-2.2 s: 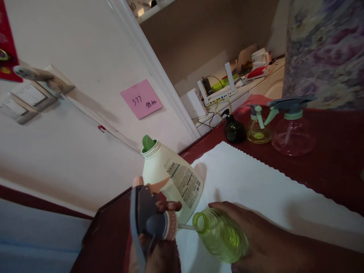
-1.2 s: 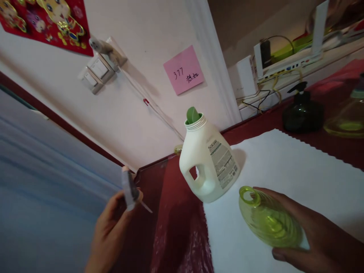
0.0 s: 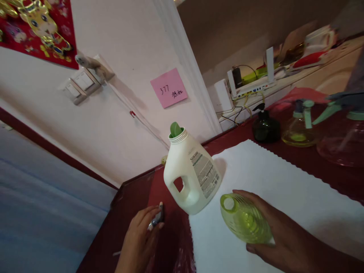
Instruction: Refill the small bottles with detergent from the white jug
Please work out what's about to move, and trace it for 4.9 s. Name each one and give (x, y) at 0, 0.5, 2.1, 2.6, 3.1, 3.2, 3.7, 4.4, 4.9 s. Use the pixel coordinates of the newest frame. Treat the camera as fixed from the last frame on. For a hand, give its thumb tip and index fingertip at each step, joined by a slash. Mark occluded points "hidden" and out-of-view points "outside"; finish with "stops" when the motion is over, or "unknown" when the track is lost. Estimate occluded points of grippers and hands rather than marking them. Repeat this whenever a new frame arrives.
yellow-green ribbed translucent bottle: (245, 220) (244, 212) hidden (256, 205) (254, 207) (254, 207) (249, 207) (246, 209) (251, 209)
left hand: (161, 221)/(162, 210) (234, 259)/(231, 226) (255, 267)/(249, 248) (257, 270)/(248, 248) (255, 272)/(247, 250) (255, 272)/(247, 251) (250, 268)/(244, 247) (245, 263)/(242, 242) (243, 249)/(242, 240)

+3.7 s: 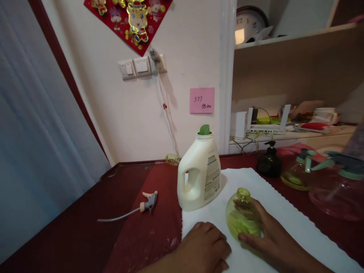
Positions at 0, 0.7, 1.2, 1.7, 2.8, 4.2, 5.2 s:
left hand: outside/(227, 253) (223, 269)/(225, 249) (226, 253)/(226, 246) unknown
right hand: (240, 230)/(239, 198) (239, 233)/(234, 194) (240, 237)/(238, 200) (240, 234)/(237, 198) (236, 231)/(235, 191) (240, 226)/(239, 199) (244, 220)/(248, 198)

